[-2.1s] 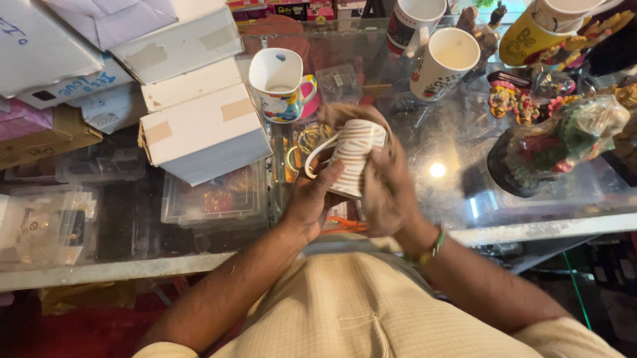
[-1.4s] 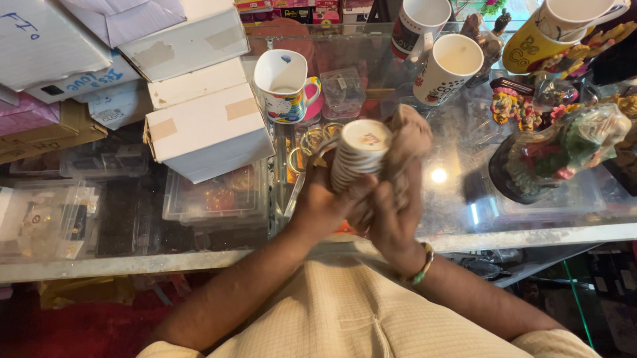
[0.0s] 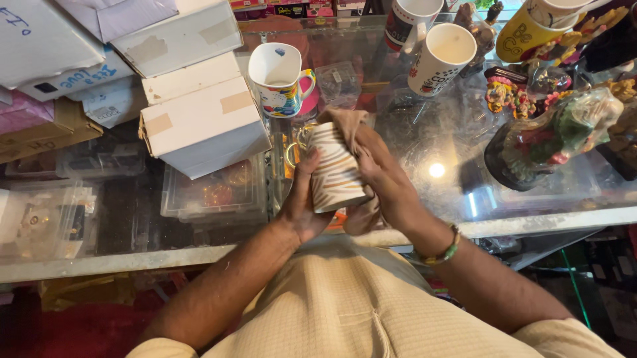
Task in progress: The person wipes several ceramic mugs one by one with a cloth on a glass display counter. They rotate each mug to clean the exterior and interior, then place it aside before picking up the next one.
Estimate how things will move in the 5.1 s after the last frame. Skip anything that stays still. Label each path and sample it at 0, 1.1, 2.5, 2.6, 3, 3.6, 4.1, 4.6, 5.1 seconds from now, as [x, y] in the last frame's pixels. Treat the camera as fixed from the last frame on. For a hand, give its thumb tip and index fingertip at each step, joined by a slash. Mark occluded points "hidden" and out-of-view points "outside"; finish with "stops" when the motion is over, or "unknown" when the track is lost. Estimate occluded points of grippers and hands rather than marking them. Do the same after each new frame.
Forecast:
white mug with gold stripes: [335, 169] [351, 159] [350, 171] [354, 162] [350, 159] [342, 154] [351, 181] [359, 182] [329, 150]
brown cloth: [350, 129] [432, 125] [390, 196] [411, 176] [360, 177] [307, 198] [411, 190] [419, 203] [391, 202]
left hand: [313, 151]/[347, 150] [369, 194]/[347, 132] [362, 197]/[340, 152] [362, 192]/[345, 151] [373, 196]/[361, 147] [334, 186]/[355, 161] [364, 206]/[345, 147] [372, 210]/[336, 141] [298, 138]/[323, 127]
right hand: [366, 165]/[347, 138] [430, 166]/[404, 131] [370, 182]/[386, 163] [386, 140]/[399, 117] [376, 159]/[387, 146] [333, 245]/[319, 218] [382, 228]/[371, 169] [359, 234]/[358, 197] [381, 215]/[393, 178]

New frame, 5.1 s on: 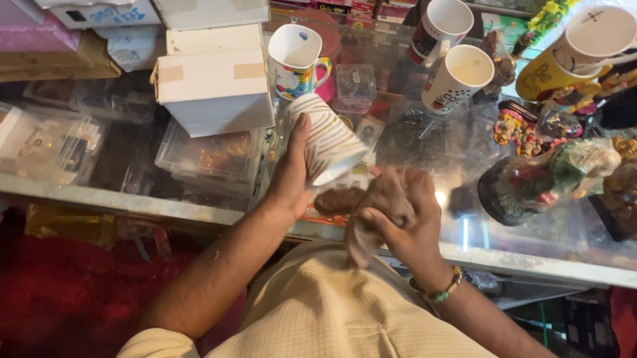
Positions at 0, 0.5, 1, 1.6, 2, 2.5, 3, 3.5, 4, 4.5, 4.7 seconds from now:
white mug with gold stripes: [326, 139] [339, 131] [301, 97] [293, 97] stops
brown cloth: [376, 207] [359, 181] [341, 164] [417, 134] [421, 161] [525, 177] [385, 243] [383, 237] [380, 256] [372, 255] [414, 286]
Coffee Time mug with red handle: [458, 80] [458, 80] [458, 80] [464, 74] [441, 105] [371, 161] [371, 189] [368, 176] [362, 197] [381, 189] [375, 208]
left hand: [302, 123]/[330, 121] [307, 125]/[352, 138] [295, 116]/[328, 119] [331, 176]/[336, 173] [365, 155]/[370, 150] [329, 140]/[377, 150] [361, 181]/[371, 154] [358, 176]/[366, 137] [346, 197]/[371, 155] [368, 201]/[386, 152] [354, 230]/[393, 167]
right hand: [364, 217]/[385, 185] [339, 163]/[365, 95] [303, 128]/[337, 72] [427, 80]/[466, 54] [438, 127]/[448, 117] [536, 170]/[537, 168] [373, 234]/[369, 216] [389, 249]/[374, 203] [393, 244]/[358, 209] [366, 262]/[362, 213] [441, 267]/[386, 213]

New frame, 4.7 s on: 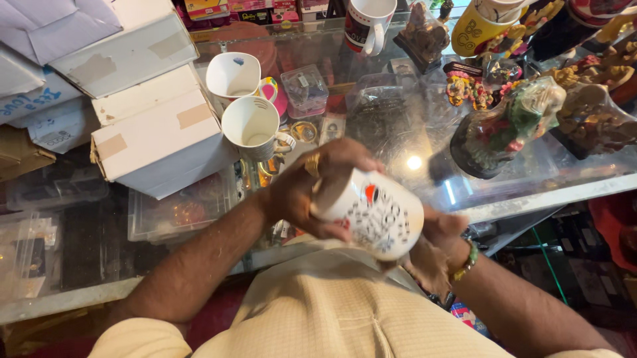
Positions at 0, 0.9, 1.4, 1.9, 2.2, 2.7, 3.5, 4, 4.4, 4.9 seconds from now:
brown cloth: [428, 266] [417, 234] [415, 253] [378, 247] [396, 243] [405, 244] [372, 224] [376, 249] [369, 228] [383, 231]
Coffee Time mug with red handle: [371, 213] [378, 171] [384, 194] [374, 189] [377, 178] [378, 185] [391, 160] [374, 182] [386, 167] [346, 158]
left hand: [356, 236]/[373, 164] [358, 158]/[360, 121] [357, 215]/[375, 159] [372, 196]/[369, 145] [370, 174]/[365, 126] [372, 191]/[371, 142] [340, 156]/[349, 127] [350, 187]/[356, 134] [368, 184]/[349, 145] [361, 171]/[332, 110]
right hand: [446, 240]/[378, 205] [434, 186]/[370, 170] [476, 172]/[374, 171] [430, 191]/[360, 184] [429, 192]/[361, 183] [464, 175]/[371, 182] [393, 195]/[380, 164] [456, 184]/[368, 170] [378, 219]/[364, 172] [395, 226]/[369, 200]

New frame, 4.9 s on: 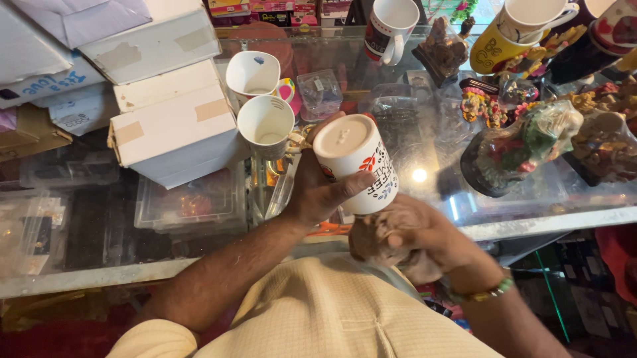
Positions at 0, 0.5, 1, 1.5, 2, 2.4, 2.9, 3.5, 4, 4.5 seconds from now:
brown cloth: [386, 241] [365, 155] [368, 158] [402, 136] [376, 170] [369, 167] [391, 154] [408, 160] [386, 150] [382, 159]
Coffee Time mug with red handle: [356, 164] [358, 168] [359, 173] [361, 177] [349, 185] [335, 177] [361, 193] [340, 182] [348, 192] [337, 181]
left hand: [370, 179]/[345, 116] [401, 214]/[398, 162] [400, 208]/[398, 165] [374, 194]/[366, 126] [349, 165]/[366, 142] [316, 144]/[346, 140] [335, 155]/[369, 166] [333, 183]/[349, 140] [344, 197]/[354, 139] [335, 200]/[321, 123]
right hand: [399, 236]/[374, 208] [383, 163]/[378, 130] [373, 188]/[372, 167] [423, 153]/[421, 109] [374, 185]/[371, 160] [377, 210]/[370, 183] [385, 159]/[379, 137] [396, 163]/[395, 145] [398, 142]/[390, 138] [393, 178]/[370, 165]

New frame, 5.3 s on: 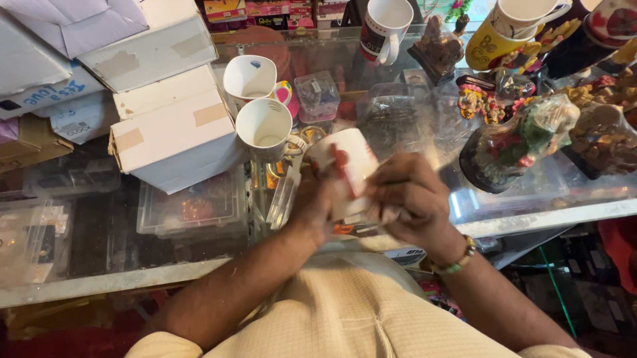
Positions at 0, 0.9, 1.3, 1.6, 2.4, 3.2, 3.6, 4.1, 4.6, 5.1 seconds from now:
brown cloth: [390, 211] [379, 184] [413, 172] [428, 175] [355, 81] [395, 55] [384, 65] [431, 186] [490, 151] [437, 203]
Coffee Time mug with red handle: [343, 173] [338, 172] [369, 166] [375, 174] [333, 116] [316, 116] stops
red, white and black LOVE mug: [385, 30] [385, 30] [385, 30] [385, 30] [385, 30] [385, 30] [389, 20] [400, 123] [357, 174] [356, 197]
left hand: [340, 159]/[335, 145] [322, 142]/[353, 141] [337, 138]/[362, 137] [339, 149]/[365, 147] [329, 142]/[350, 146] [357, 159]/[373, 166] [377, 172]/[384, 174] [356, 160]/[376, 158] [335, 200]/[346, 152] [340, 210]/[345, 153]
right hand: [384, 193]/[391, 186] [386, 206]/[398, 177] [374, 189]/[396, 158] [394, 174]/[416, 154] [351, 100]/[346, 73] [370, 52]/[380, 39] [362, 52]/[362, 33] [429, 179]/[424, 178] [479, 167]/[474, 153] [379, 215]/[363, 197]

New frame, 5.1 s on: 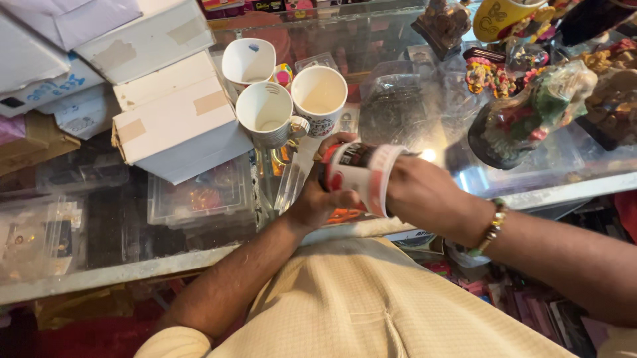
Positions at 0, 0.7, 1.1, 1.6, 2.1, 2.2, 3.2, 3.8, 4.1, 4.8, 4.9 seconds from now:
brown cloth: [445, 182] [389, 240] [405, 229] [430, 212] [384, 180] [399, 202] [447, 226] [435, 131] [412, 140] [396, 161] [382, 127]
red, white and black LOVE mug: [362, 179] [370, 179] [371, 176] [367, 174] [356, 176] [366, 187] [405, 191] [401, 180] [373, 174] [365, 169] [358, 164]
left hand: [347, 194]/[350, 136] [360, 213]/[361, 138] [366, 206]/[364, 129] [342, 183]/[354, 128] [370, 198]/[363, 133] [381, 223]/[355, 126] [402, 234]/[383, 137] [412, 211]/[376, 144] [384, 187]/[369, 135] [373, 179]/[368, 147] [367, 177]/[364, 145]
right hand: [387, 198]/[370, 180] [375, 217]/[368, 185] [380, 216]/[362, 198] [432, 215]/[403, 202] [391, 171]/[378, 146] [385, 166]/[375, 154] [402, 153]/[384, 149] [441, 127]/[427, 142] [419, 171]/[419, 146] [405, 126]/[391, 101] [394, 144]/[386, 116]

